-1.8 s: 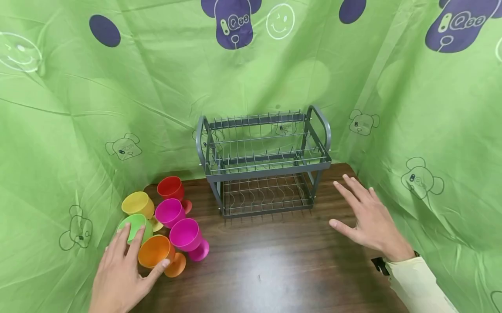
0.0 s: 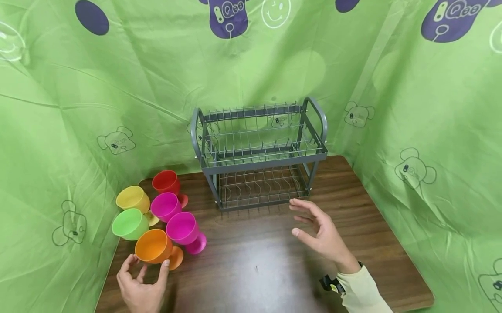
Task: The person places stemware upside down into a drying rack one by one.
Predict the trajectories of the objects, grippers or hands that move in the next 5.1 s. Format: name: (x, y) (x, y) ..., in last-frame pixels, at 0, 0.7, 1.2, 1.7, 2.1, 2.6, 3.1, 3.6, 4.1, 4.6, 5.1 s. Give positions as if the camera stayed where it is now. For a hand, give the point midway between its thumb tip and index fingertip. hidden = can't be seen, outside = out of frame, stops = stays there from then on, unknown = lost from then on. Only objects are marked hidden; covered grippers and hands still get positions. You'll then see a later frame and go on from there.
orange plastic wine glass: (157, 248) (156, 247) (153, 249) (145, 255) (154, 262) (163, 263) (189, 253) (215, 243) (231, 244) (235, 247) (237, 248)
left hand: (146, 261) (150, 256) (147, 258) (138, 263) (146, 268) (155, 269) (183, 259) (213, 248) (231, 248) (236, 251) (238, 251)
right hand: (293, 218) (277, 224) (274, 222) (273, 222) (273, 222) (272, 224) (268, 228) (259, 232) (248, 238) (243, 244) (246, 245)

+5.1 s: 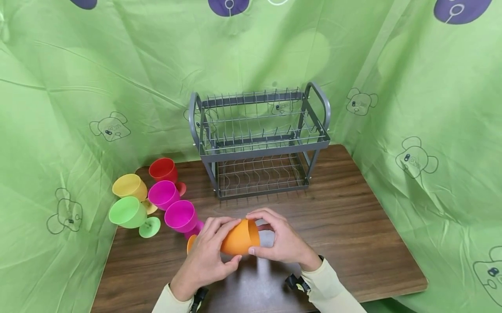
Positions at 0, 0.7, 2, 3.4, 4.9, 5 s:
orange plastic wine glass: (238, 238) (239, 224) (233, 223) (233, 219) (202, 141) (203, 133)
left hand: (238, 241) (230, 235) (224, 225) (226, 222) (192, 138) (193, 129)
right hand: (246, 236) (256, 223) (254, 225) (254, 224) (324, 121) (322, 121)

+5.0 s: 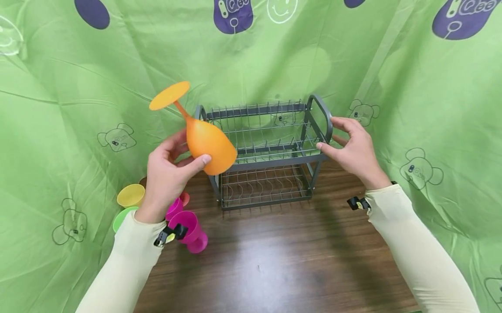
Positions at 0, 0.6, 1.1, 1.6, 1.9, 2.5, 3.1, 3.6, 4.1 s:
orange plastic wine glass: (208, 144) (214, 117) (226, 118) (229, 121) (231, 124) (232, 126) stops
left hand: (198, 141) (206, 113) (221, 116) (225, 119) (227, 121) (227, 125) (228, 126) (227, 124) (214, 128)

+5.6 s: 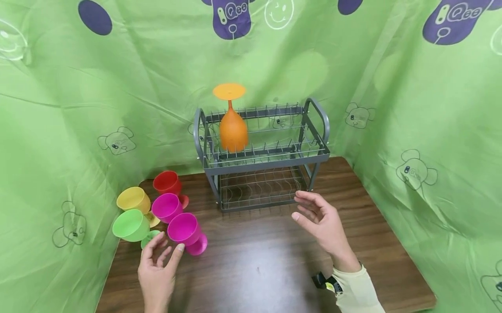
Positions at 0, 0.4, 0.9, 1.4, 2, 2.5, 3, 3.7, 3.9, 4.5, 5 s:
magenta plastic wine glass: (186, 231) (186, 231) (186, 231) (186, 231) (187, 231) (188, 234) (208, 240) (232, 250) (234, 252) (237, 250) (238, 243)
left hand: (170, 240) (168, 249) (176, 245) (180, 241) (182, 242) (180, 244) (201, 248) (227, 257) (231, 258) (234, 257) (232, 250)
right hand: (296, 205) (291, 216) (288, 222) (286, 225) (284, 227) (281, 225) (268, 227) (253, 240) (248, 245) (246, 251) (247, 244)

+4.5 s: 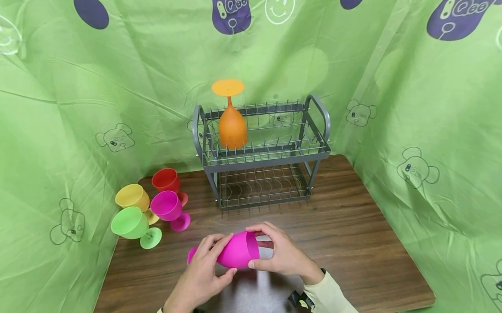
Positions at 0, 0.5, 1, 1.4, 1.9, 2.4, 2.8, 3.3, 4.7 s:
magenta plastic wine glass: (236, 250) (236, 244) (234, 230) (236, 223) (233, 225) (231, 228) (232, 227) (235, 218) (265, 117)
left hand: (234, 256) (231, 248) (215, 240) (213, 236) (220, 230) (223, 231) (224, 230) (226, 221) (260, 112)
right hand: (245, 249) (246, 243) (253, 229) (255, 225) (252, 227) (251, 228) (252, 228) (259, 220) (321, 140)

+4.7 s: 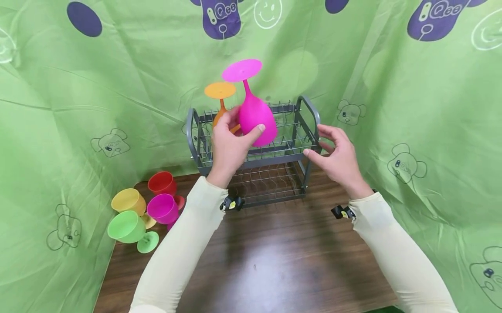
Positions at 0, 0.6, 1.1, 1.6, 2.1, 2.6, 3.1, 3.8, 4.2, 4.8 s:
left hand: (251, 113) (259, 109) (259, 114) (256, 120) (256, 121) (256, 116) (243, 125) (195, 184) (170, 211) (153, 222)
right hand: (311, 138) (312, 135) (312, 136) (311, 136) (312, 136) (313, 136) (314, 138) (299, 170) (282, 198) (272, 219)

